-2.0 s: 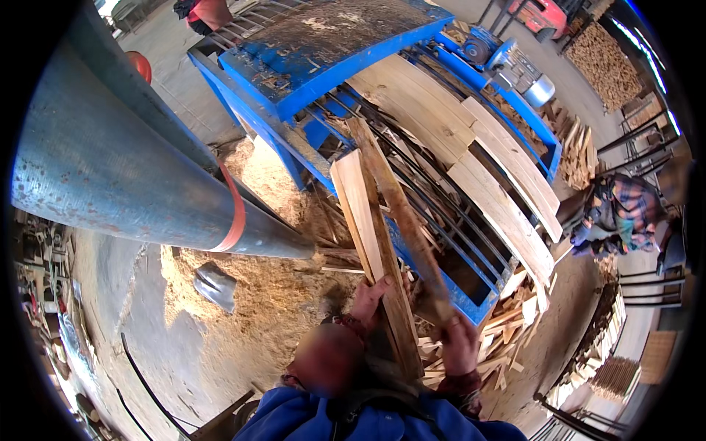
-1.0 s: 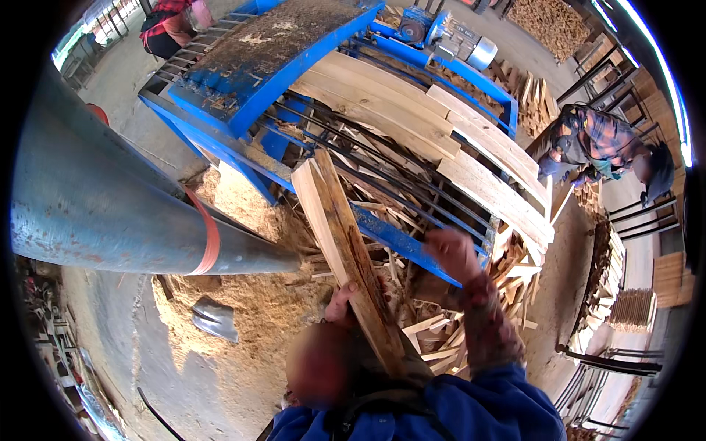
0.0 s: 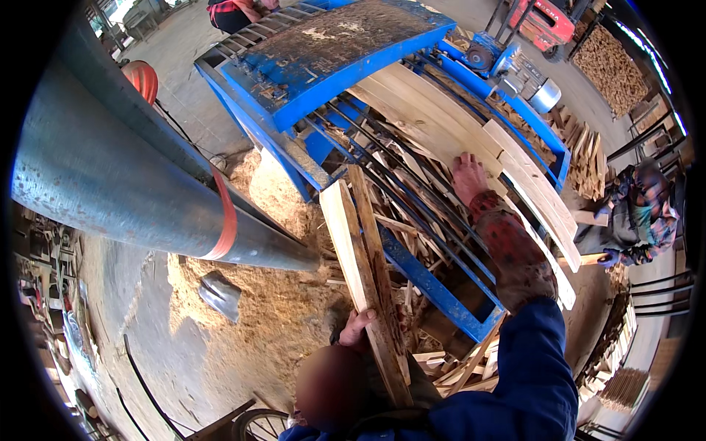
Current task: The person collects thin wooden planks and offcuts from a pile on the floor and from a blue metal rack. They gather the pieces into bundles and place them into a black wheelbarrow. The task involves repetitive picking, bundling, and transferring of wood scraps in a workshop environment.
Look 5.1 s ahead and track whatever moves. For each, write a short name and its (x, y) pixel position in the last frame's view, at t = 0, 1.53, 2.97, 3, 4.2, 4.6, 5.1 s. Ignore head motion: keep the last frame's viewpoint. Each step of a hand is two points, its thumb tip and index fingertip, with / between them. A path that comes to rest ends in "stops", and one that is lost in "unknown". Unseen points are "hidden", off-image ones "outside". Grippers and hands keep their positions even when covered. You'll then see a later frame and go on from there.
bundle of wooden offcuts: (364, 282) (382, 288) outside outside outside outside outside
narrow pale wood strip: hidden (403, 245) (260, 405) (259, 408) outside outside outside
left hand: (373, 313)/(389, 301) (401, 311)/(399, 303) (279, 422)/(279, 409) (275, 424)/(274, 411) outside outside outside
right hand: (459, 174)/(458, 164) (437, 336)/(436, 324) (293, 432)/(300, 427) (290, 434)/(295, 427) outside outside outside

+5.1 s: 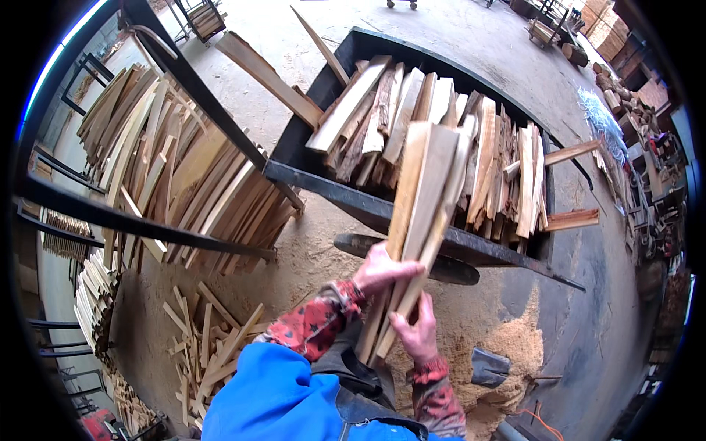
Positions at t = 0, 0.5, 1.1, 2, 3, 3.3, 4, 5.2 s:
bundle of wooden offcuts: (417, 232) (342, 88) (362, 80) (384, 116) hidden hidden hidden hidden
narrow pale wood strip: (432, 240) (353, 101) (371, 95) hidden hidden hidden hidden hidden
left hand: (421, 269)/(417, 251) (347, 102)/(324, 91) (340, 141)/(339, 122) (392, 181)/(391, 178) (435, 388)/(431, 384) (458, 394)/(458, 394) (415, 438)/(413, 434) outside
right hand: (393, 316)/(412, 291) (353, 169)/(371, 151) (403, 348)/(408, 346) (361, 368)/(357, 373) (360, 408)/(355, 407) (378, 421)/(371, 419) outside outside

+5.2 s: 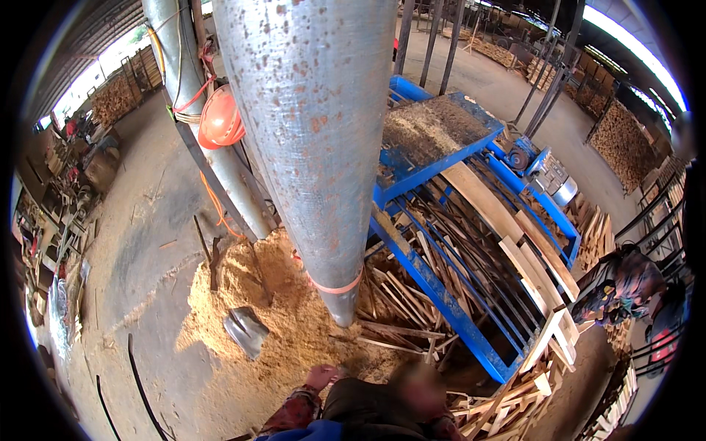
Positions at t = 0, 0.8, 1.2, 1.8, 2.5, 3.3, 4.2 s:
left hand: (337, 370)/(337, 371) (367, 385)/(368, 387) (363, 376)/(363, 378) (357, 375)/(356, 377) (339, 375)/(339, 378) (384, 365)/(382, 365) (392, 377)/(388, 378)
right hand: (403, 386)/(405, 383) (422, 385)/(425, 381) (417, 388)/(420, 383) (424, 382)/(427, 378) (423, 378)/(424, 379) (469, 387)/(471, 383) (469, 424)/(467, 427)

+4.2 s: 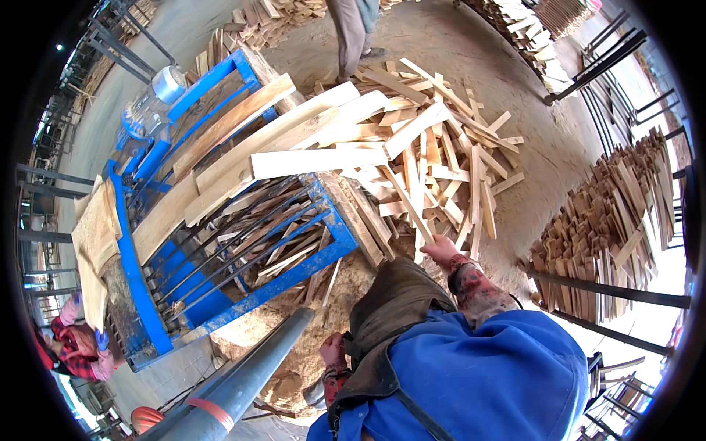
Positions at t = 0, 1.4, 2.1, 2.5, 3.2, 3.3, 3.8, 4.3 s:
left hand: (338, 334)/(340, 334) (343, 335)/(343, 338) (344, 340)/(350, 340) (349, 332)/(352, 330) (334, 338)/(337, 336) (330, 340)/(333, 338) (321, 335)/(326, 332) (320, 312)/(324, 311)
right hand: (423, 248)/(429, 244) (451, 216)/(451, 227) (415, 186)/(419, 183) (377, 237)/(377, 239) (372, 241)/(375, 231) (372, 238)/(376, 231) (373, 240)/(376, 233) (373, 247)/(373, 237)

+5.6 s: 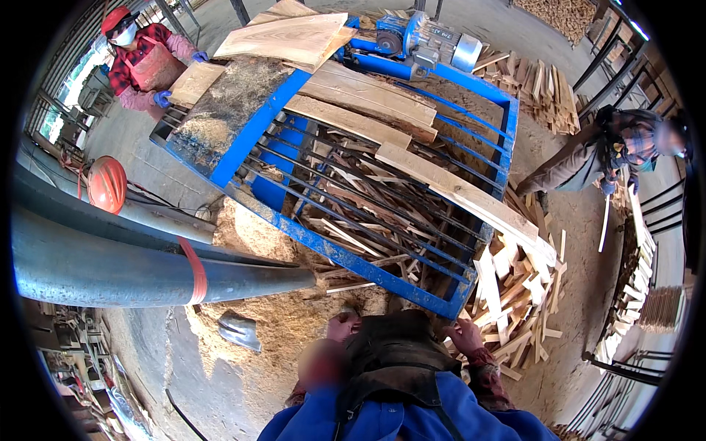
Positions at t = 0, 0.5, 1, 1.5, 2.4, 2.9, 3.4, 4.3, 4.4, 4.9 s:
wide pale wooden slabs: (370, 99) (370, 99) (370, 99) (370, 99) (370, 99) (370, 99) (473, 143) (488, 145) (477, 144) (501, 118)
left hand: (356, 316)/(357, 317) (364, 303)/(365, 302) (364, 309)/(365, 313) (359, 320)/(360, 325) (357, 326)/(357, 331) (354, 327)/(355, 332) (348, 345)/(349, 350) (370, 317)/(367, 318) (365, 319)/(363, 319) (374, 327)/(372, 324)
right hand: (446, 328)/(453, 324) (454, 322)/(459, 321) (454, 320)/(461, 319) (455, 320)/(459, 317) (456, 322)/(461, 320) (508, 234)/(508, 228) (509, 145)/(515, 149) (525, 183)/(529, 179) (509, 191)/(516, 182) (530, 181)/(540, 173)

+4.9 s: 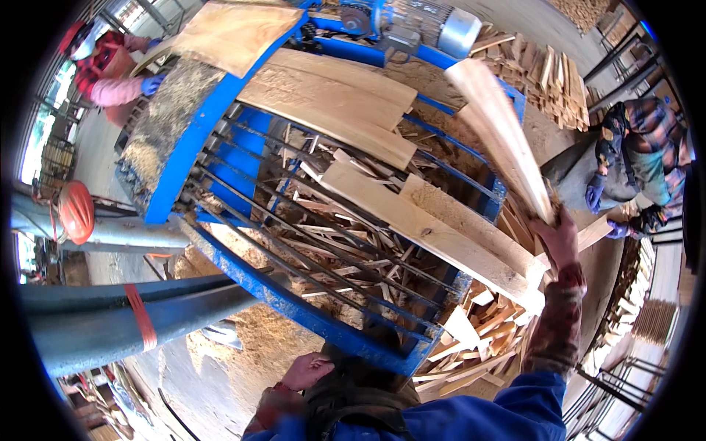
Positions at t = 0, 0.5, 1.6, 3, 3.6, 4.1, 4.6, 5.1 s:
wide pale wooden slabs: (505, 143) (296, 263) (249, 331) (263, 324) (260, 329) (258, 320) (262, 310) (286, 333)
dark bark-covered strip: hidden hidden hidden (258, 209) (275, 216) (243, 267) (264, 347) (296, 354)
left hand: (329, 365)/(329, 359) (345, 359)/(347, 311) (234, 336)/(266, 318) (281, 343)/(287, 328) (276, 346)/(283, 329) (273, 332)/(285, 321) (259, 335)/(290, 321) (283, 337)/(296, 322)
right hand: (534, 220)/(548, 207) (381, 364)/(400, 332) (316, 402)/(332, 377) (354, 330)/(363, 317) (357, 249)/(370, 240) (391, 299)/(392, 294) (345, 409)/(350, 400) (358, 404)/(374, 399)

